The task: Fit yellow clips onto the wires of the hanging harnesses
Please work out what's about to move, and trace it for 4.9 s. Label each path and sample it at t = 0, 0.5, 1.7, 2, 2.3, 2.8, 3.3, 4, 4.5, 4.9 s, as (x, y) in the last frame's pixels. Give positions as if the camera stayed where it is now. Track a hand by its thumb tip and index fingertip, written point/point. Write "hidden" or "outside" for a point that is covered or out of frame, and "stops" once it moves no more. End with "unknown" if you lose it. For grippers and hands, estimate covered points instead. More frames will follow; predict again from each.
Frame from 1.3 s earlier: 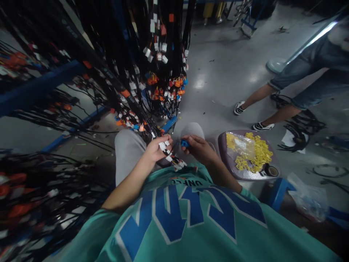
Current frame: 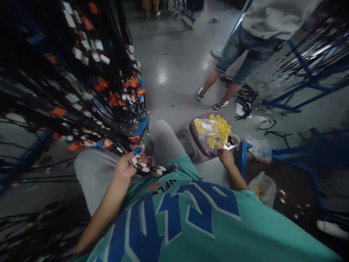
black wire harness with connectors: (121, 144) (119, 142) (120, 150) (117, 151) (117, 151) (118, 151) (118, 151) (121, 150) (121, 148) (123, 147)
small yellow clip: hidden hidden (161, 154) (144, 157) (144, 157) (146, 156) (144, 158) hidden hidden hidden
left hand: (138, 150)/(135, 151) (137, 152)/(135, 152) (140, 161)/(144, 155) (141, 161)/(144, 154) (142, 162)/(143, 155) (143, 160)/(144, 155) (143, 161)/(143, 155) (145, 161)/(145, 155) (141, 158)/(148, 150) (140, 156)/(146, 146)
right hand: (218, 153)/(216, 152) (207, 136)/(207, 137) (162, 155)/(162, 153) (145, 158)/(148, 159) (144, 159)/(147, 160) (146, 157)/(150, 158) (144, 160)/(149, 160) (144, 161)/(149, 157) (154, 143)/(157, 142) (157, 141)/(157, 137)

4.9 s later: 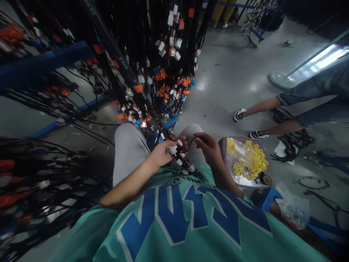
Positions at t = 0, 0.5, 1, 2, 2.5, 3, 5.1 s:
black wire harness with connectors: (164, 131) (162, 130) (159, 124) (157, 124) (157, 124) (157, 124) (160, 126)
left hand: (176, 145)/(183, 139) (174, 137)/(180, 135) (166, 121)/(174, 120) (163, 121)/(170, 120) (163, 121)/(172, 121) (163, 121)/(170, 120) (169, 141)/(167, 138)
right hand: (194, 139)/(194, 136) (212, 134)/(212, 131) (194, 137)/(176, 143) (195, 133)/(179, 139) (192, 131)/(175, 138) (191, 131)/(175, 137) (223, 166)/(214, 163)

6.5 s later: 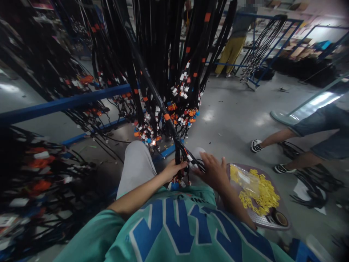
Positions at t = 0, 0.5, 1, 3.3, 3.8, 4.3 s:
left hand: (188, 162)/(185, 165) (192, 176)/(191, 162) (184, 178)/(180, 174) unknown
right hand: (195, 167)/(199, 154) (186, 178)/(180, 174) (188, 177)/(176, 170) unknown

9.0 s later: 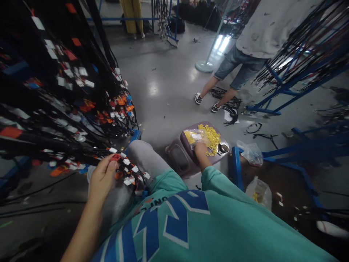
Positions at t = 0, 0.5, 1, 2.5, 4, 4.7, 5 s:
black wire harness with connectors: (87, 154) (85, 153) (87, 154) (72, 164) (85, 159) (78, 164) (81, 163)
small yellow clip: hidden hidden (196, 155) (113, 173) hidden hidden hidden
left hand: (115, 160)/(118, 155) (114, 161)/(118, 156) (115, 161)/(120, 155) (114, 176)/(117, 170) (80, 175)/(81, 173) (116, 185)/(115, 173) (125, 179)/(125, 170)
right hand: (194, 144)/(196, 146) (195, 146)/(196, 147) (193, 150)/(193, 153) (113, 175)/(117, 174) (126, 172)/(125, 166) (115, 172)/(122, 173) (115, 170)/(117, 174)

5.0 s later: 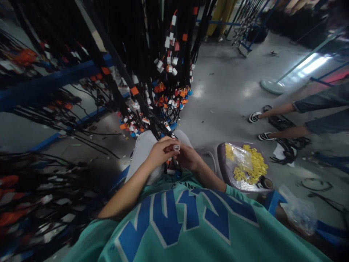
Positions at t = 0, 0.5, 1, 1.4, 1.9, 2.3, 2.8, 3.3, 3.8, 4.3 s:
small yellow clip: hidden hidden hidden hidden hidden (207, 156) (181, 148) stops
left hand: (181, 152)/(180, 145) (182, 143)/(178, 140) (180, 143)/(177, 140) (180, 144)/(177, 141) (181, 147)/(178, 142) (182, 151)/(183, 146) stops
right hand: (174, 141)/(172, 145) (233, 177)/(228, 173) (234, 159)/(233, 162) (235, 159)/(233, 162) unknown

